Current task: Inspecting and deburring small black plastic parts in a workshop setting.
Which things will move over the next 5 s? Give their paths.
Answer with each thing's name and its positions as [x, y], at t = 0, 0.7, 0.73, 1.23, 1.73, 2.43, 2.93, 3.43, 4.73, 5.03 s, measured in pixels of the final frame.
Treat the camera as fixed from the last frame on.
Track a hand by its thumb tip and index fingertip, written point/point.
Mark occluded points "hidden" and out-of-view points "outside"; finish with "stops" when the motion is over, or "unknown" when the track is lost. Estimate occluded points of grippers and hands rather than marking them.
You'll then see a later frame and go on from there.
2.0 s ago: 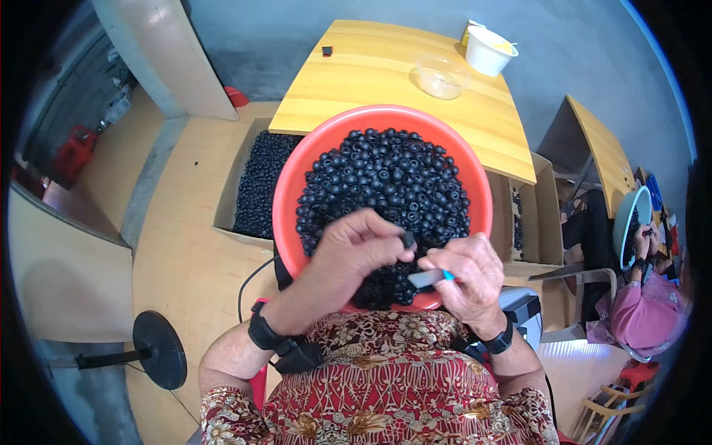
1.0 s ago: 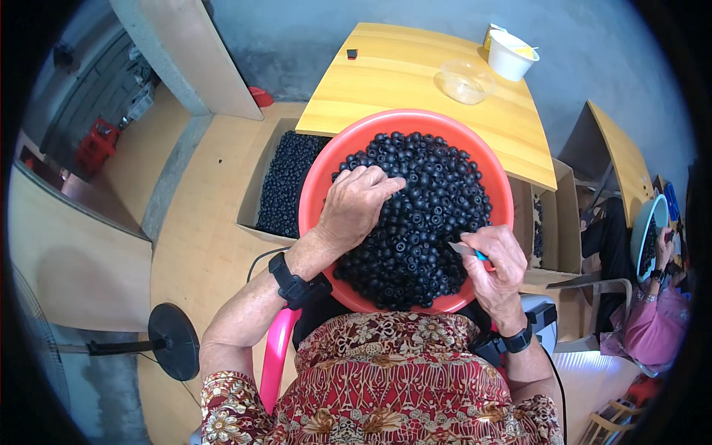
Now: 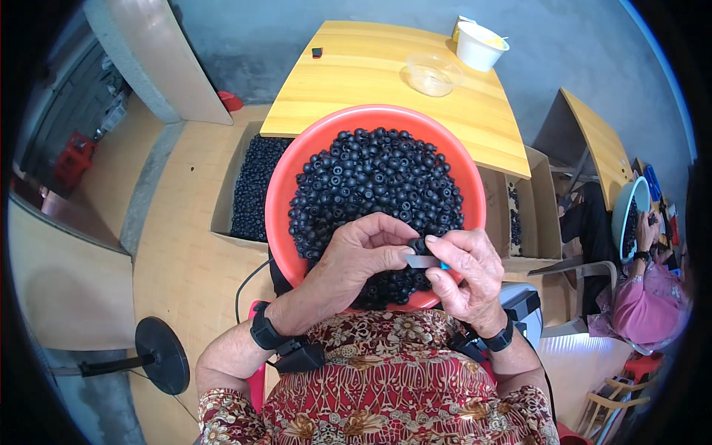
small knife with turquoise handle: [434, 263] [425, 265] [425, 265] [424, 267] [423, 267] [424, 262] [422, 259] [420, 254] [420, 265] [434, 256]
small black plastic part: [418, 245] [412, 246] [412, 246] [412, 246] [413, 249] [411, 247] [411, 247] [409, 245] [409, 247] [266, 150]
left hand: [410, 255]/[414, 234] [404, 252]/[408, 232] [403, 252]/[406, 232] [405, 257]/[407, 237] [405, 259]/[409, 239] [403, 256]/[409, 240] [404, 252]/[407, 244] [404, 253]/[405, 245] [407, 255]/[407, 245] [257, 163]/[254, 152]
right hand: [425, 270]/[431, 239] [417, 275]/[425, 245] [417, 274]/[426, 245] [416, 276]/[423, 247] [417, 274]/[421, 247] [420, 270]/[423, 251] [422, 267]/[425, 248] [423, 263]/[425, 246] [423, 268]/[416, 244] [430, 257]/[427, 238]

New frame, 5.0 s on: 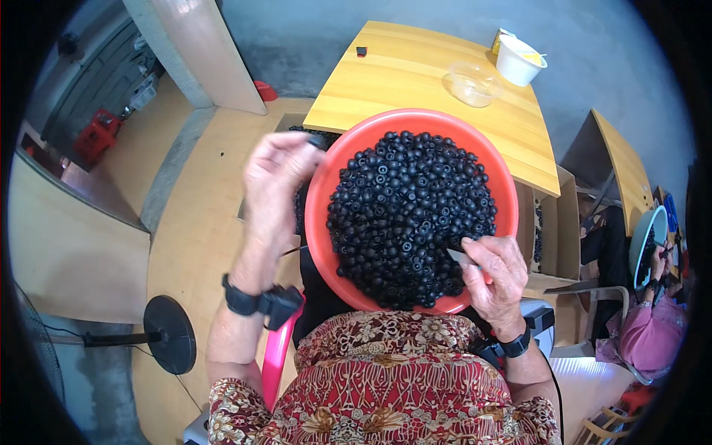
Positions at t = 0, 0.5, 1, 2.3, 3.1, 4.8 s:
small knife with turquoise handle: [469, 261] [470, 253] [469, 250] [464, 251] [506, 248] [483, 259]
left hand: [307, 153]/[304, 141] [372, 178]/[368, 167] [382, 185]/[387, 178] [446, 248]/[450, 239] [448, 254]/[449, 243] [415, 200]/[410, 184]
right hand: [464, 262]/[466, 243] [468, 255]/[469, 239] [468, 252]/[471, 237] [466, 260]/[470, 240] [487, 246]/[499, 225] [474, 256]/[478, 243]

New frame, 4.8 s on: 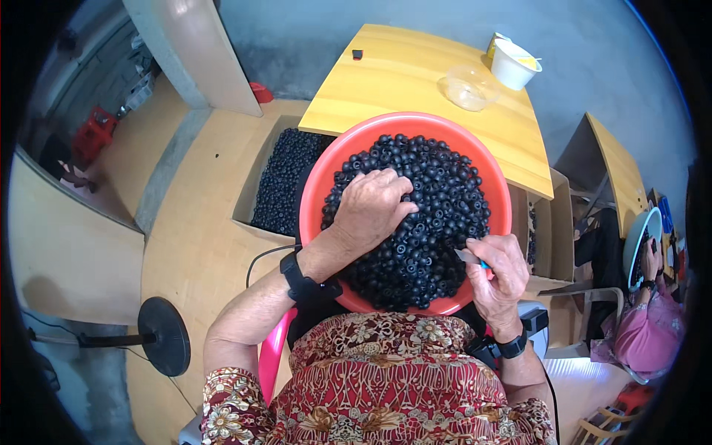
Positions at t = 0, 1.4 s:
small knife with turquoise handle: [476, 260] [453, 261]
left hand: [409, 203]/[405, 187] [439, 257]/[444, 236]
right hand: [467, 257]/[471, 245] [455, 270]/[457, 245]

